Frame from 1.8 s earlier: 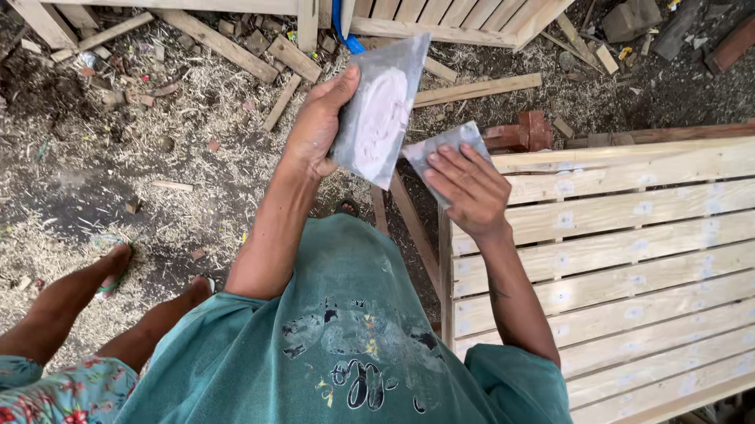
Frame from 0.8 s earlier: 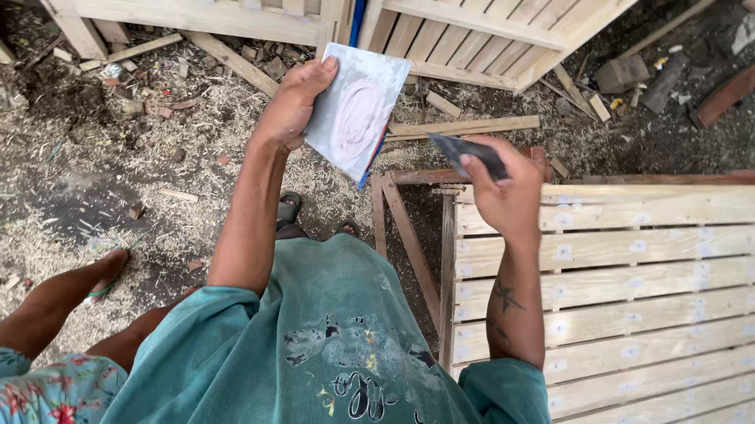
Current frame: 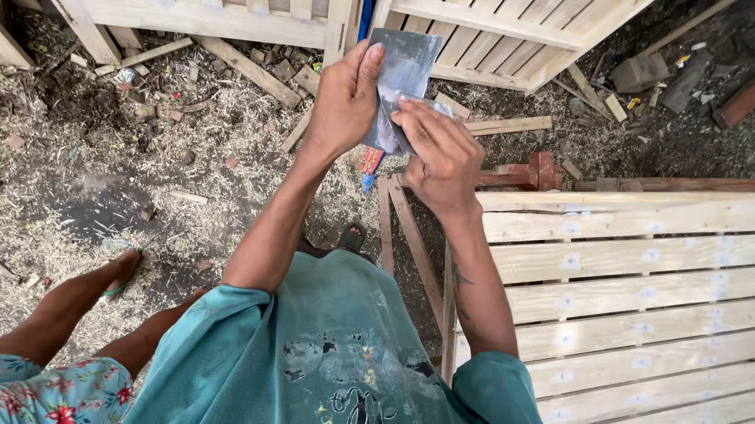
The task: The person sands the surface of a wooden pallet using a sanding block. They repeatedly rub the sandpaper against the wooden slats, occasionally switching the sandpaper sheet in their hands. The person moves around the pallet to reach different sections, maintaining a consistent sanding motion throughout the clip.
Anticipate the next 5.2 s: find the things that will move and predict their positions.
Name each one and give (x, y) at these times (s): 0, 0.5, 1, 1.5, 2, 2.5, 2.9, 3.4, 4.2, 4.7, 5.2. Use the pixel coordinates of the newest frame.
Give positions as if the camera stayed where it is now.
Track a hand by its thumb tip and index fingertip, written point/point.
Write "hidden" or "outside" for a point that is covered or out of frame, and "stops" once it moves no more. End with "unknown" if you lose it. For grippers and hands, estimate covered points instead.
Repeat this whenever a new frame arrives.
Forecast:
large metal putty plate: (399, 85) (406, 40) (393, 78) (347, 92) (359, 111) (333, 147) (306, 257) (303, 271) (335, 252) (399, 226) (438, 223)
small metal scraper: (418, 118) (388, 162) (421, 141) (436, 156) (398, 159) (479, 250) (477, 227) (481, 220) (500, 228) (486, 248) (488, 269)
left hand: (381, 49)/(389, 63) outside/(382, 22) (355, 53)/(379, 48) (308, 82)/(334, 84) (333, 98)/(346, 95) (307, 138)/(317, 132) (287, 253)/(292, 245) (282, 272)/(286, 266) (315, 251)/(320, 245) (380, 223)/(389, 226) (428, 219)/(430, 234)
right hand: (429, 145)/(400, 113) (417, 167)/(389, 152) (412, 162)/(408, 149) (446, 173)/(424, 151) (403, 177)/(377, 159) (489, 259)/(475, 237) (471, 238)/(464, 222) (477, 226)/(468, 215) (492, 241)/(486, 224) (495, 252)/(483, 245) (467, 272)/(469, 271)

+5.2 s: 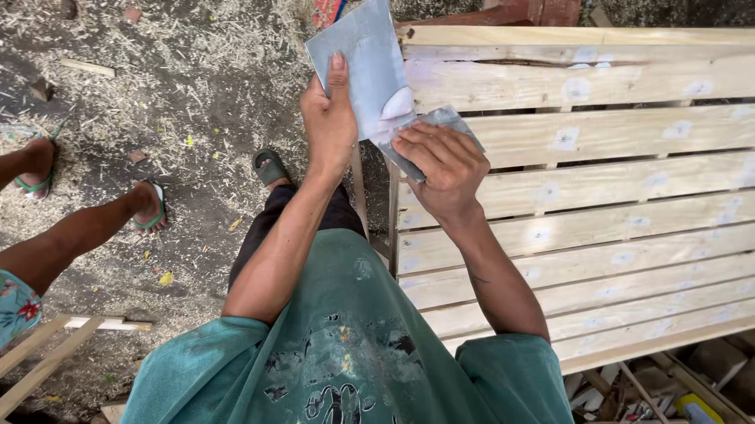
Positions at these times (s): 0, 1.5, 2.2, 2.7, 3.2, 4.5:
large metal putty plate: (360, 71) (259, 126) (295, 87) (355, 78) (304, 31) (232, 122)
small metal scraper: (427, 141) (495, 91) (486, 97) (424, 134) (520, 80) (503, 67)
left hand: (337, 62)/(352, 92) (227, 121)/(246, 116) (257, 88)/(280, 83) (331, 84)/(353, 99) (265, 25)/(279, 21) (200, 115)/(218, 107)
right hand: (397, 147)/(397, 146) (497, 103)/(488, 84) (481, 101)/(477, 88) (400, 140)/(394, 138) (524, 88)/(512, 68) (510, 86)/(509, 69)

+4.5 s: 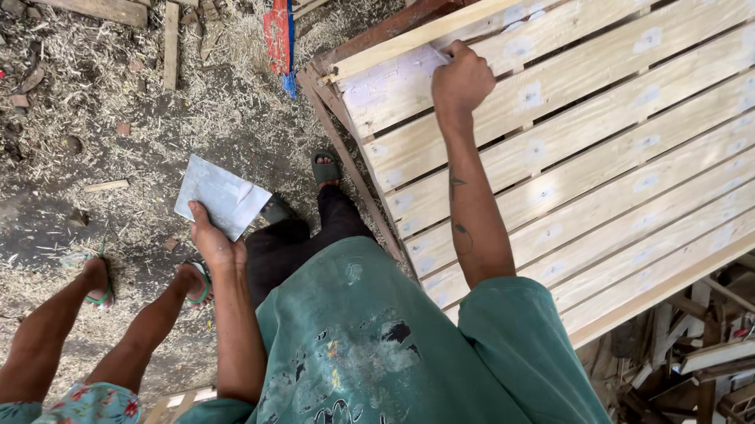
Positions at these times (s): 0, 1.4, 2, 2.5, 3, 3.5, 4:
large metal putty plate: (222, 197) (150, 158) (229, 99) (285, 103) (208, 49) (231, 107) (196, 122)
small metal scraper: (444, 52) (484, 48) (486, 108) (351, 151) (489, 99) (502, 60) (520, 27)
left hand: (192, 203)/(206, 189) (111, 164)/(133, 150) (187, 96)/(210, 83) (247, 113)/(275, 133) (157, 49)/(183, 44) (191, 99)/(210, 104) (157, 117)/(177, 108)
right hand: (458, 66)/(450, 51) (478, 63)/(470, 50) (494, 114)/(480, 98) (341, 155)/(324, 146) (486, 95)/(472, 90) (484, 65)/(483, 63) (541, 23)/(542, 22)

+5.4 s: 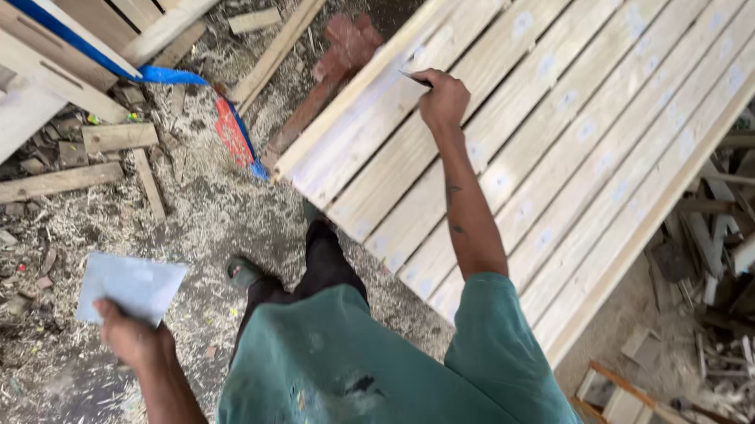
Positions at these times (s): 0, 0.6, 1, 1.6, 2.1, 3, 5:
large metal putty plate: (131, 289) (162, 274) (162, 271) (118, 292) (108, 293) outside (139, 254)
small metal scraper: (416, 79) (433, 68) (443, 39) (343, 124) (241, 228) (158, 287) hidden
left hand: (95, 303)/(108, 289) (135, 276)/(144, 267) (129, 280)/(143, 268) (82, 305)/(98, 288) (61, 307)/(85, 280) outside (101, 260)/(120, 257)
right hand: (436, 91)/(416, 75) (423, 67)/(420, 63) (454, 45)/(446, 34) (357, 132)/(354, 133) (251, 229)/(246, 224) (169, 285)/(131, 286) unknown

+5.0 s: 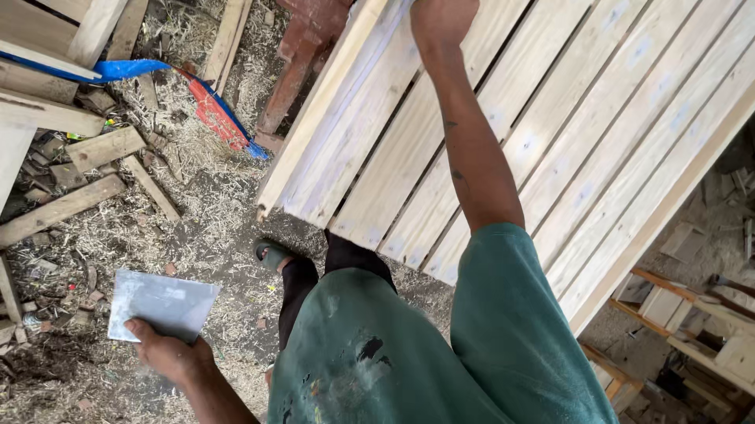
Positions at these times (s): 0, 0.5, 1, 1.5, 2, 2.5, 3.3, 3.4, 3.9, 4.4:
large metal putty plate: (162, 306) (141, 346) (105, 405) outside outside outside (159, 341) (157, 336) (152, 314) (170, 318)
small metal scraper: hidden (307, 151) (165, 343) outside outside outside outside outside outside hidden
left hand: (127, 327)/(145, 312) (102, 373)/(120, 343) outside/(80, 404) outside outside outside (126, 367)/(138, 344) (121, 361)/(135, 340) (114, 336)/(129, 318) (137, 335)/(152, 319)

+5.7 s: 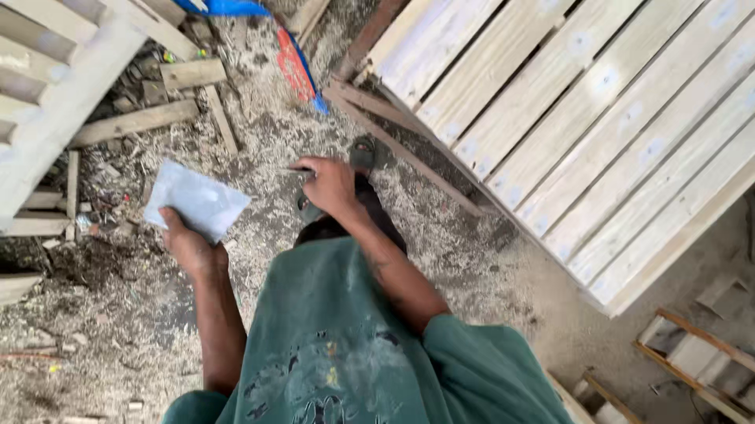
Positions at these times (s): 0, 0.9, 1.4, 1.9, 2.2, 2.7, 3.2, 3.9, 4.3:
large metal putty plate: (196, 201) (218, 117) (199, 115) (193, 181) (235, 192) (233, 175) (223, 176) (169, 178) (191, 130)
small metal scraper: (302, 170) (328, 114) (302, 167) (387, 55) (402, 61) (400, 71) (363, 98) (309, 137) (259, 151)
left hand: (158, 206)/(169, 189) (184, 141)/(204, 124) (163, 129)/(199, 127) (166, 201)/(189, 189) (208, 211)/(224, 198) (207, 187)/(225, 179) (194, 188)/(212, 178) (133, 185)/(156, 175) (151, 143)/(193, 128)
right hand: (312, 170)/(291, 161) (340, 112)/(317, 96) (328, 149)/(299, 153) (409, 47)/(385, 52) (388, 63)/(377, 62) (409, 93)/(381, 74) (440, 60)/(416, 46) (316, 143)/(303, 122) (259, 156)/(244, 154)

